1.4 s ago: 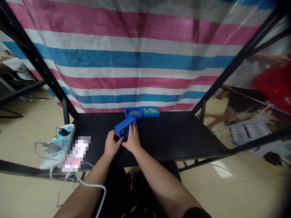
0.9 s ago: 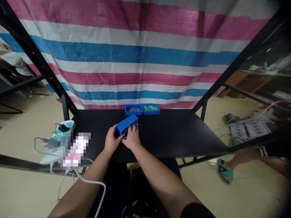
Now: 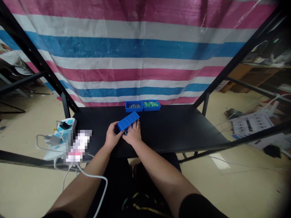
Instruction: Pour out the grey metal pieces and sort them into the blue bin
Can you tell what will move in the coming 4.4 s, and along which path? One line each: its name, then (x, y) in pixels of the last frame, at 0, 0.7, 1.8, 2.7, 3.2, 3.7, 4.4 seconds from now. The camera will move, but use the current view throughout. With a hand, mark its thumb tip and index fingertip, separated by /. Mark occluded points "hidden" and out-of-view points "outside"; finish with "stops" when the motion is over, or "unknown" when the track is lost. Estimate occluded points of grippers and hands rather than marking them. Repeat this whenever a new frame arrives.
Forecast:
blue plastic bin: (128, 121) (120, 117) (109, 111) stops
blue plastic bin: (134, 107) (134, 107) (134, 107) (133, 105) (132, 110) (142, 126) (147, 123)
pile of grey metal pieces: (126, 131) (126, 129) (128, 126) (132, 126) stops
batch of shiny silver screws: (134, 106) (134, 106) (134, 106) (132, 105) (131, 110) (142, 127) (145, 125)
right hand: (123, 133)/(128, 122) (121, 133)/(126, 124) (122, 130)/(131, 120) (133, 111)/(132, 106) (134, 115)/(132, 115) (147, 135)/(143, 132) (151, 126)/(156, 120)

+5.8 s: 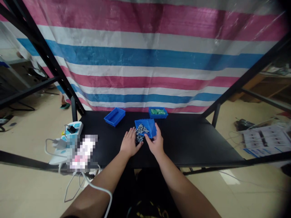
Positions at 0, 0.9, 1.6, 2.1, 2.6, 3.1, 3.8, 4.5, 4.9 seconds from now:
blue plastic bin: (115, 116) (115, 116) (115, 116) (115, 116) (115, 116) (115, 116) (114, 116) (120, 114) (121, 112)
blue plastic bin: (145, 128) (145, 129) (147, 127) (149, 125) (145, 115) (140, 112) stops
left hand: (142, 142)/(136, 129) (142, 142)/(136, 128) (142, 142)/(136, 129) (142, 143)/(136, 129) (143, 143)/(137, 130) (142, 142)/(137, 130) (130, 121)/(125, 114) (137, 116)/(134, 115) (136, 115)/(134, 114)
right hand: (146, 135)/(156, 123) (146, 138)/(152, 125) (149, 136)/(154, 124) (151, 133)/(157, 121) (150, 115)/(154, 113) (143, 116)/(148, 111) (156, 121)/(157, 114) stops

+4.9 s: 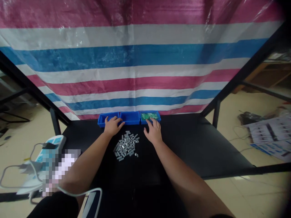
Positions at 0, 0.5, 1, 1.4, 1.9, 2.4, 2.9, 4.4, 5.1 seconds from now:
left hand: (124, 122)/(122, 121) (121, 125)/(117, 117) (130, 161)/(123, 138) (130, 158)/(126, 132) (131, 153)/(130, 131) (130, 148)/(130, 133) (128, 143)/(127, 138) (121, 137)/(122, 136) (120, 137)/(122, 136)
right hand: (146, 128)/(146, 120) (146, 127)/(146, 121) (141, 139)/(142, 130) (132, 164)/(132, 136) (128, 158)/(127, 134) (129, 152)/(129, 134) (133, 142)/(131, 140) (137, 137)/(135, 135) (131, 118)/(133, 115)

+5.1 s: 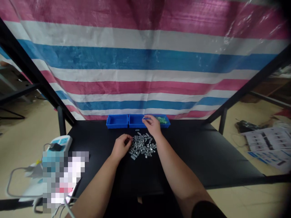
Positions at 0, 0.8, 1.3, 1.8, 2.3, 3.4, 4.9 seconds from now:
left hand: (131, 140)/(132, 139) (138, 121)/(139, 119) (130, 140)/(133, 139) (133, 142)/(135, 142) (136, 124)/(137, 123) (133, 141)/(135, 140) (136, 129)/(135, 128)
right hand: (144, 121)/(145, 119) (147, 136)/(146, 136) (146, 128)/(145, 126) (147, 133)/(146, 133) (149, 137)/(147, 135) (147, 138)/(145, 137) (148, 140)/(146, 138)

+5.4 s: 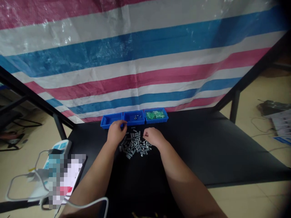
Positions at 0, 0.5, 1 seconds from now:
left hand: (125, 125)/(127, 123) (121, 151)/(125, 145) (121, 150)/(125, 147)
right hand: (145, 137)/(144, 138) (136, 126)/(136, 126) (132, 137)/(129, 137)

